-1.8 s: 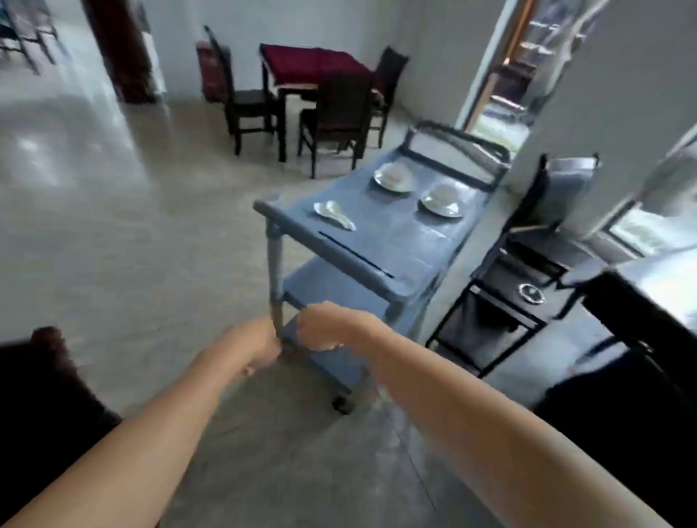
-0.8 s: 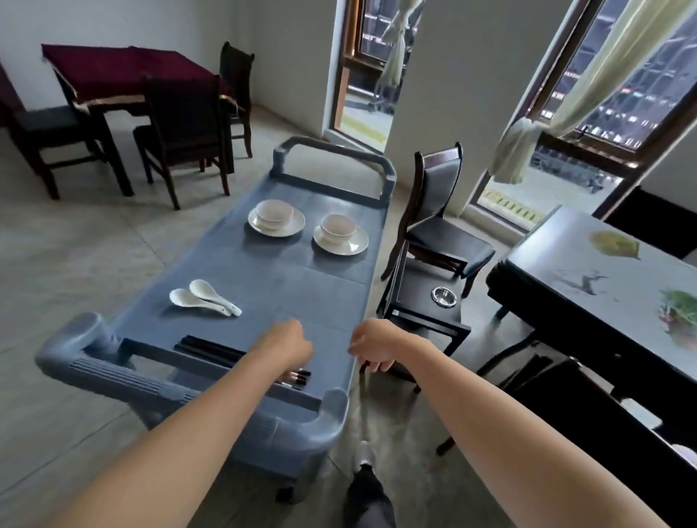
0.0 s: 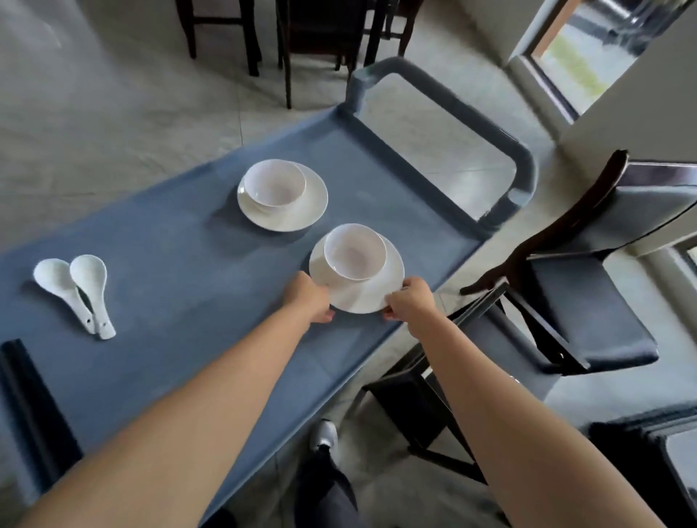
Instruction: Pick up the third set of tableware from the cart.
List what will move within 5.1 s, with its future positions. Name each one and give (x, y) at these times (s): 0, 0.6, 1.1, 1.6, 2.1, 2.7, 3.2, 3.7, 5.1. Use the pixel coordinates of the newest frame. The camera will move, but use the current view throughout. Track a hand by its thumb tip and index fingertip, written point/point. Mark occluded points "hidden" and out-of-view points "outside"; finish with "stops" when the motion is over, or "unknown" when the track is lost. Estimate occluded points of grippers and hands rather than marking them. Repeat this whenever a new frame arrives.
small white bowl: (355, 253) (228, 304) (207, 330) (226, 329) (226, 329) (224, 331) (224, 332) (223, 332) (90, 320)
white plate: (356, 272) (237, 321) (205, 348) (210, 346) (210, 345) (206, 347) (205, 347) (207, 347) (91, 360)
white ceramic spoon: (94, 291) (94, 291) (94, 291) (94, 291) (94, 291) (94, 291) (88, 278) (91, 288) outside
pair of black chopsticks: (46, 405) (46, 405) (46, 405) (67, 430) (65, 430) (45, 358) (82, 318) (71, 295) outside
left hand: (326, 293)/(319, 288) (213, 377)/(210, 375) (166, 355)/(176, 368) (60, 424)/(30, 412) (59, 410)/(46, 413) (71, 331)/(56, 343) (104, 299)/(94, 306) (96, 305)/(81, 315) outside
right hand: (391, 300)/(388, 296) (293, 321)/(287, 305) (265, 327)/(250, 318) (268, 331)/(255, 324) (269, 328)/(256, 322) (266, 326)/(253, 323) (267, 327)/(251, 323) (273, 325)/(259, 323) (160, 301)/(134, 301)

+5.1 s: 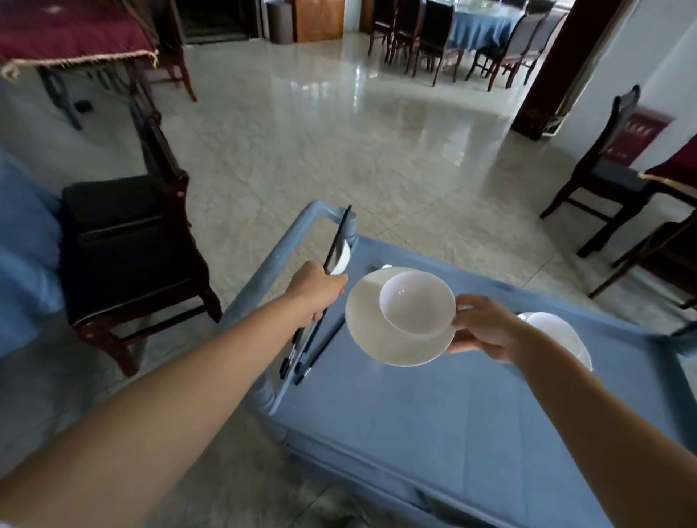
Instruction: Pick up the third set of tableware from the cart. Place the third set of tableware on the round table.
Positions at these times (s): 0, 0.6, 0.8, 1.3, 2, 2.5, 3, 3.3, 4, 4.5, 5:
small white bowl: (417, 304) (230, 224) (225, 206) (295, 151) (275, 88) (221, 60) (147, 38) (95, 36) outside outside outside
white plate: (399, 318) (221, 242) (218, 224) (287, 166) (272, 102) (219, 66) (145, 39) (94, 33) outside outside outside
white ceramic spoon: (340, 261) (116, 202) (114, 185) (227, 121) (219, 77) (179, 42) (110, 31) (62, 27) outside outside outside
pair of black chopsticks: (318, 290) (71, 237) (75, 215) (203, 131) (215, 80) (179, 48) (116, 38) (72, 34) outside outside outside
left hand: (343, 278)/(338, 289) (126, 200)/(129, 230) (121, 181)/(113, 212) (229, 125)/(220, 132) (223, 85)/(224, 82) (182, 48)/(183, 49) (117, 39)/(117, 36) (72, 34)/(71, 33) outside outside outside
right hand: (449, 326)/(437, 314) (247, 248)/(244, 238) (244, 226)/(239, 218) (306, 162)/(305, 158) (283, 89)/(280, 88) (233, 57)/(228, 56) (158, 32)/(153, 33) (103, 27)/(98, 28) outside outside outside

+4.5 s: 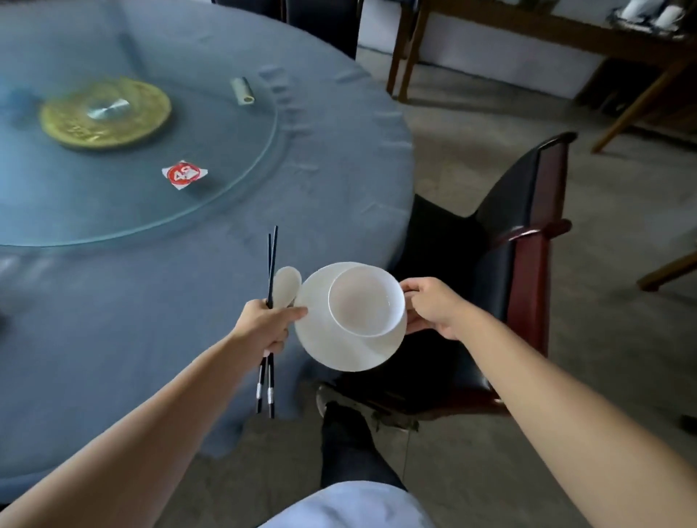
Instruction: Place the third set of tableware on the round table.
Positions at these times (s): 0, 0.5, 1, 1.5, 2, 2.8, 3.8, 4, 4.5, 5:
small white bowl: (366, 302) (349, 197) (345, 187) (344, 179) (338, 183) stops
white plate: (350, 317) (340, 213) (340, 203) (340, 195) stops
white ceramic spoon: (285, 290) (292, 217) (298, 210) (307, 204) (298, 194) (324, 184) (374, 163) (374, 164) (376, 158) (372, 176)
pair of black chopsticks: (269, 322) (306, 183) (309, 176) (311, 169) (310, 158) (304, 127) (355, 87) (358, 91) (359, 95) (346, 123)
left hand: (306, 314)/(287, 314) (314, 220)/(308, 225) (317, 210)/(312, 215) (319, 204)/(316, 212) (301, 192)/(306, 202) (320, 176)/(334, 183) (309, 127)/(320, 129) (309, 128)/(319, 130) (313, 144)/(322, 149) (296, 166)/(306, 169)
right hand: (401, 305)/(387, 301) (372, 199)/(361, 195) (362, 185)/(356, 182) (356, 172)/(360, 182) (353, 177)/(353, 181) (322, 200)/(318, 198) (373, 170)/(373, 178) (376, 170)/(375, 177) (380, 167)/(382, 167) (374, 184)/(375, 184)

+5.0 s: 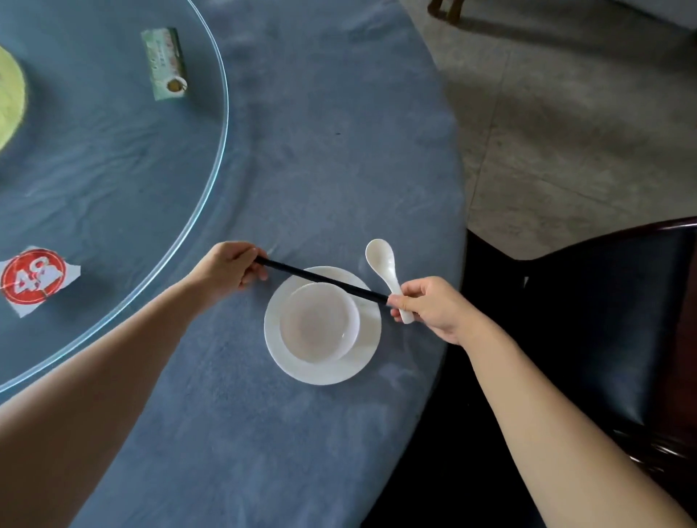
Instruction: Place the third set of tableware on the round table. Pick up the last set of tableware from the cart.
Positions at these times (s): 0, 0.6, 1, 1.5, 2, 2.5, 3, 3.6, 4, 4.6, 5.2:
white ceramic spoon: (387, 272) (423, 236) (330, 298) (327, 308) (330, 317) (330, 317) (330, 317) (330, 317) (330, 317) (330, 317) hidden
pair of black chopsticks: (331, 283) (310, 305) (310, 305) (310, 305) (345, 300) (343, 292) (339, 295) (333, 295) (333, 300) (333, 300) hidden
left hand: (251, 251)/(267, 262) (239, 237)/(245, 245) (310, 304)/(319, 297) (302, 320)/(297, 318) (280, 269)/(294, 265) (268, 274)/(288, 274) (279, 276)/(284, 280) (240, 297)/(259, 264) (199, 396)/(204, 369) outside outside
right hand: (388, 303)/(389, 306) (426, 269)/(423, 278) (353, 288)/(359, 294) (341, 285)/(342, 291) (390, 297)/(386, 288) (390, 308)/(388, 302) (396, 307)/(393, 307) (396, 314)/(398, 300) (424, 379)/(428, 367) outside outside

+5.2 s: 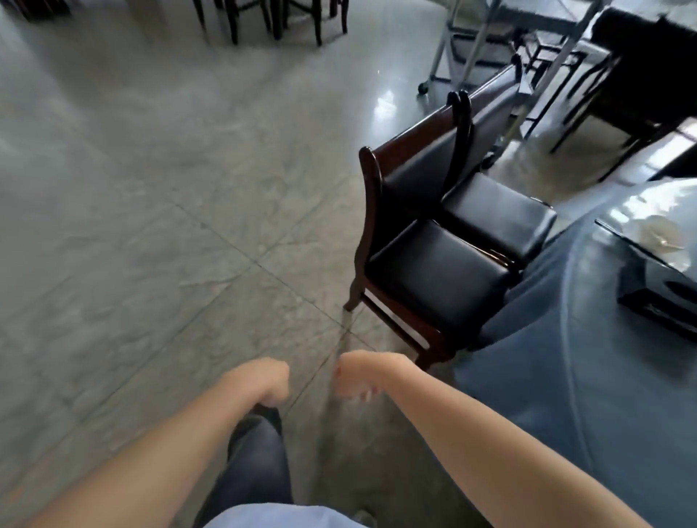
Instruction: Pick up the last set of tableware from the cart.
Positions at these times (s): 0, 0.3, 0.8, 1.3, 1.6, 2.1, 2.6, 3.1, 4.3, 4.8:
left hand: (281, 390)/(273, 392) (245, 263)/(238, 268) (281, 116)/(274, 119) (343, 21)/(337, 24) outside outside outside outside outside outside
right hand: (338, 392)/(348, 397) (300, 255)/(305, 263) (295, 136)/(298, 146) (362, 33)/(363, 42) outside/(407, 5) outside (509, 5)/(511, 7) (519, 1)/(515, 2) (529, 15)/(535, 20) (531, 14)/(537, 18)

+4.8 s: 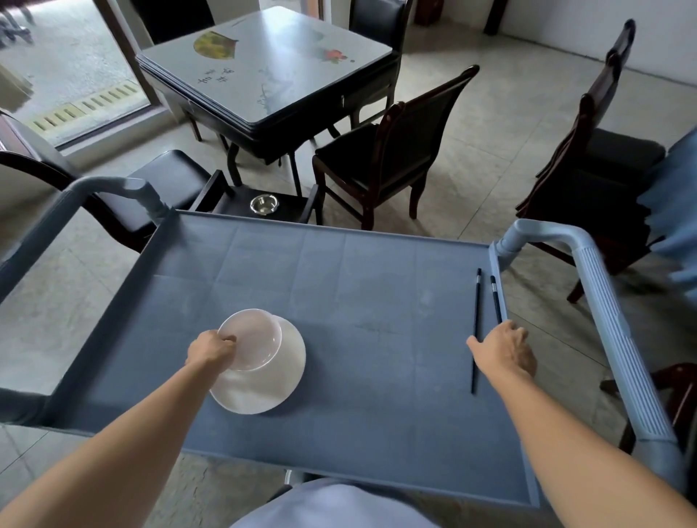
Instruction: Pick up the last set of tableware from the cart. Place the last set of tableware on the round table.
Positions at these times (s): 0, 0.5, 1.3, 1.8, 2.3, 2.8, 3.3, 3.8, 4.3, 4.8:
small white bowl: (249, 340) (309, 334) (337, 334) (339, 335) (335, 337) (342, 378) outside outside hidden hidden
white plate: (258, 367) (324, 349) (356, 346) (358, 346) (354, 355) (357, 412) outside outside hidden hidden
white ceramic spoon: hidden hidden hidden hidden (434, 438) (388, 524) outside outside hidden hidden
pair of black chopsticks: (488, 327) (487, 337) (482, 338) (472, 352) (442, 357) (419, 437) outside outside hidden hidden
left hand: (226, 340)/(226, 345) (286, 334)/(289, 329) (317, 337)/(318, 322) (327, 347)/(326, 347) (322, 356)/(333, 349) (330, 396)/(338, 392) outside outside unknown
right hand: (472, 339)/(506, 337) (472, 357)/(485, 362) (469, 349)/(496, 351) (465, 358)/(470, 370) (429, 357)/(427, 370) (391, 418)/(406, 448) outside outside unknown

